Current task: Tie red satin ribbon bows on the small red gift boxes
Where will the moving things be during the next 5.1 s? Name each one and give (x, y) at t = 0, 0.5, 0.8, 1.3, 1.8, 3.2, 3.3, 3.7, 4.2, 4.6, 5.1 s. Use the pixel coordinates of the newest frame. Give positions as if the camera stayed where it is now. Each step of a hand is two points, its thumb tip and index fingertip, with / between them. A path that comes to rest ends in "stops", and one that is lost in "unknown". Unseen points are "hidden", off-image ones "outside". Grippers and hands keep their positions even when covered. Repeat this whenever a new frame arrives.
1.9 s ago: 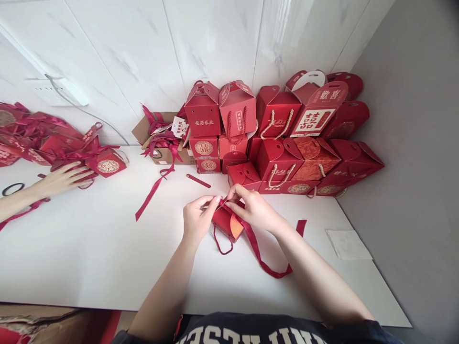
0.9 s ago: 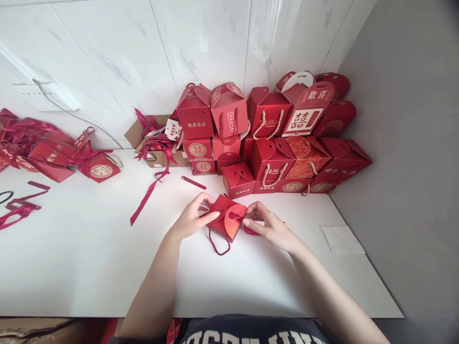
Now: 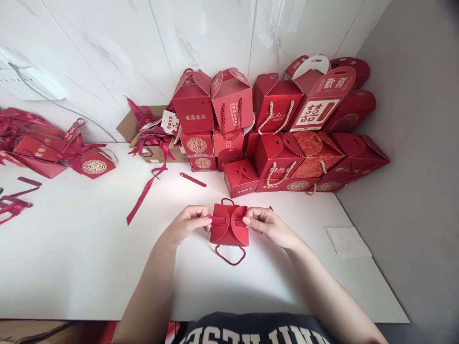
small red gift box with red cord handles: (229, 226) (229, 227) (229, 230) (231, 245) (230, 259) (235, 229) (233, 222) (235, 219) (236, 216) (236, 217) (238, 220)
red satin ribbon: (229, 222) (224, 222) (224, 223) (229, 233) (230, 243) (254, 200) (250, 197) (237, 197) (234, 194) (242, 192) (258, 188)
left hand: (212, 220)/(202, 227) (187, 212)/(172, 221) (179, 208)/(172, 223) (180, 197)/(200, 206) (214, 178)/(214, 164) (245, 213)/(232, 196) (237, 214)/(230, 191) (242, 218)/(234, 213) (242, 216)/(242, 216) (241, 213)/(243, 209) (241, 216)/(238, 215)
right hand: (244, 218)/(252, 228) (253, 219)/(264, 230) (260, 220)/(271, 231) (261, 205)/(270, 217) (259, 184)/(264, 179) (272, 149)/(275, 162) (270, 152)/(274, 165) (245, 164)/(248, 171) (245, 165)/(250, 173) (257, 150)/(264, 162) (287, 147)/(291, 160)

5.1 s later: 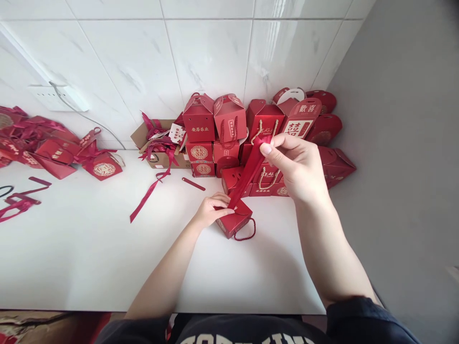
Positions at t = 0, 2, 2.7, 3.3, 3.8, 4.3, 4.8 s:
small red gift box with red cord handles: (234, 217) (238, 209) (233, 233) (240, 230) (240, 232) (237, 231) (234, 235)
red satin ribbon: (246, 177) (232, 201) (232, 213) (237, 213) (237, 213) (237, 213) (232, 217)
left hand: (236, 213)/(234, 213) (234, 219)/(226, 220) (237, 222)/(235, 224) (242, 223)/(234, 226) (240, 228)/(237, 227) (237, 219)/(236, 224) (233, 217)/(235, 216)
right hand: (263, 147)/(268, 158) (211, 230)/(208, 236) (230, 217)/(242, 220) (243, 207)/(242, 212) (238, 212)/(242, 213) (246, 209)/(241, 204) (245, 229)/(235, 217)

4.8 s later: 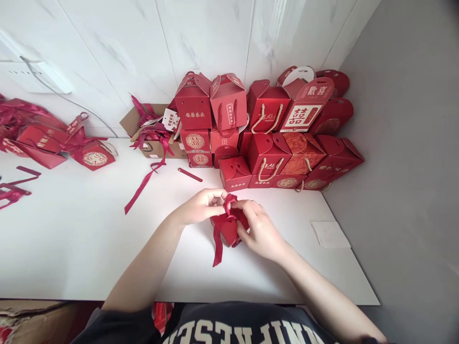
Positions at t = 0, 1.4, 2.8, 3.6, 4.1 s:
small red gift box with red cord handles: (229, 229) (230, 237) (237, 215) (241, 216) (241, 218)
red satin ribbon: (228, 210) (242, 181) stops
left hand: (229, 211)/(231, 210) (253, 150)/(255, 147) (241, 216)/(237, 193) (243, 222)/(245, 214) (243, 213)/(247, 215)
right hand: (241, 223)/(231, 210) (271, 133)/(239, 121) (266, 143)/(256, 158) (257, 153)/(249, 172) (260, 146)/(249, 146)

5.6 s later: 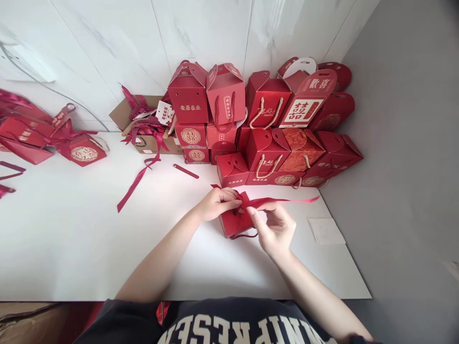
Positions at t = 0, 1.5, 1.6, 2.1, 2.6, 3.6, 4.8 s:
red satin ribbon: (245, 203) (240, 205) (240, 205) (235, 219) (236, 219) (223, 220) (224, 221)
left hand: (243, 203)/(239, 215) (237, 219)/(226, 224) (235, 220)/(228, 225) (229, 219)/(233, 220) (232, 220)/(232, 223) (226, 207)/(229, 209) (224, 210)/(228, 213)
right hand: (250, 211)/(254, 212) (241, 210)/(245, 210) (240, 212)/(244, 211) (239, 232)/(238, 231) (239, 231)/(239, 230) (236, 208)/(232, 210) (241, 212)/(232, 204)

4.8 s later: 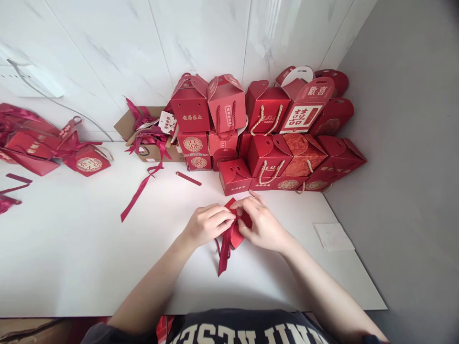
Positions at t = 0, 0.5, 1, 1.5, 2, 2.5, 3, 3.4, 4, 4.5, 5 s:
red satin ribbon: (229, 229) (230, 225) (240, 216) (244, 218) (235, 219) (236, 221) (233, 223) (233, 221) (235, 220) (240, 220) (232, 219)
left hand: (229, 218)/(233, 221) (229, 218)/(233, 221) (229, 218)/(235, 222) (229, 218)/(234, 219) (212, 213)/(215, 215) (215, 214)/(219, 206) (209, 213)/(209, 215) (204, 215)/(202, 219) (211, 228)/(223, 209) (232, 222)/(229, 225) (225, 214)/(221, 224)
right hand: (247, 220)/(237, 212) (252, 208)/(241, 206) (254, 213)/(245, 204) (263, 196)/(258, 204) (252, 208)/(250, 205) (255, 210)/(257, 213) (256, 221)/(271, 229) (261, 220)/(274, 229) (258, 211)/(267, 224) (254, 216)/(260, 224) (246, 219)/(259, 227)

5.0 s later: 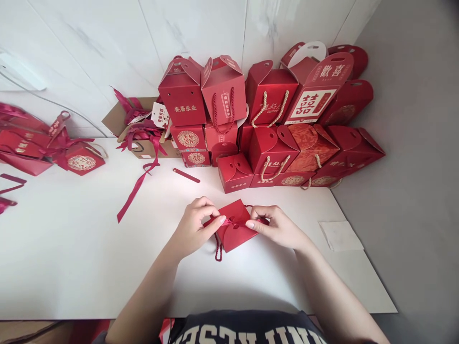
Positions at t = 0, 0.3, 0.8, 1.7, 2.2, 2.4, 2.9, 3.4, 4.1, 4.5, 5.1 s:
small red gift box with red cord handles: (235, 226) (237, 225) (235, 222) (236, 223) (233, 229) (231, 230) (230, 233) stops
left hand: (223, 216)/(219, 227) (224, 219)/(217, 228) (216, 222)/(210, 235) (219, 218)/(208, 229) (220, 233)/(222, 235) (227, 226)/(230, 229) (231, 228)/(229, 228) (231, 232)/(233, 224) (231, 225)/(234, 226) (231, 225)/(225, 224) (230, 222)/(219, 223)
right hand: (246, 222)/(260, 229) (241, 213)/(252, 221) (245, 207)/(256, 218) (252, 216)/(263, 224) (248, 219)/(258, 228) (247, 219)/(257, 227) (250, 222)/(255, 232) (236, 226)/(229, 227) (232, 228)/(233, 218) (237, 219)/(237, 221) (232, 221)/(229, 210)

